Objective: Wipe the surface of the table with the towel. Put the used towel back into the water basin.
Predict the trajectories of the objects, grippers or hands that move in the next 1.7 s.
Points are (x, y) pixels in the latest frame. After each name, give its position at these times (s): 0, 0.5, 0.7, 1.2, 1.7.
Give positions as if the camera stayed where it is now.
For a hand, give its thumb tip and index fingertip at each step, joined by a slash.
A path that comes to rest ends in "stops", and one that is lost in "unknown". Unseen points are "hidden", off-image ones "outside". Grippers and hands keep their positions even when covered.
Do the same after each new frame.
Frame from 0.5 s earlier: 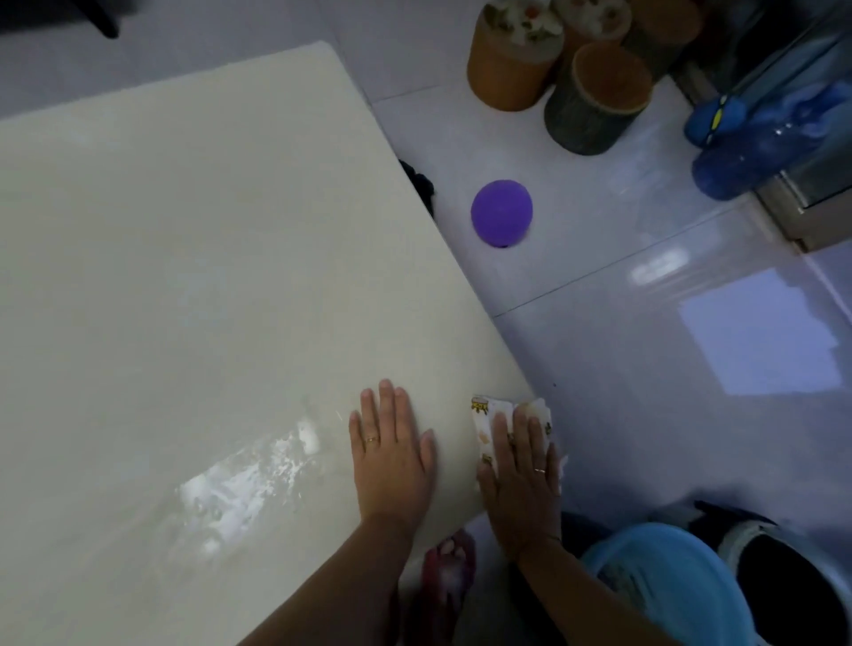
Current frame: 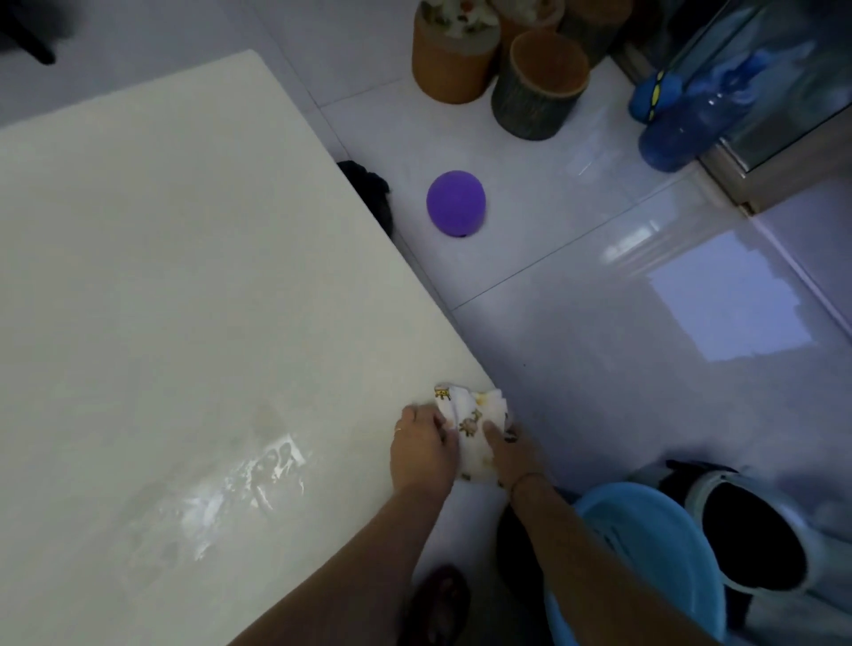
white patterned towel: (474, 429) (595, 493) (654, 562) outside outside
left hand: (450, 426)/(441, 423) (558, 458)/(550, 426) (626, 514)/(626, 481) outside/(619, 617) (542, 636)/(557, 621)
right hand: (484, 423)/(486, 430) (625, 489)/(616, 501) (688, 567)/(680, 576) outside outside

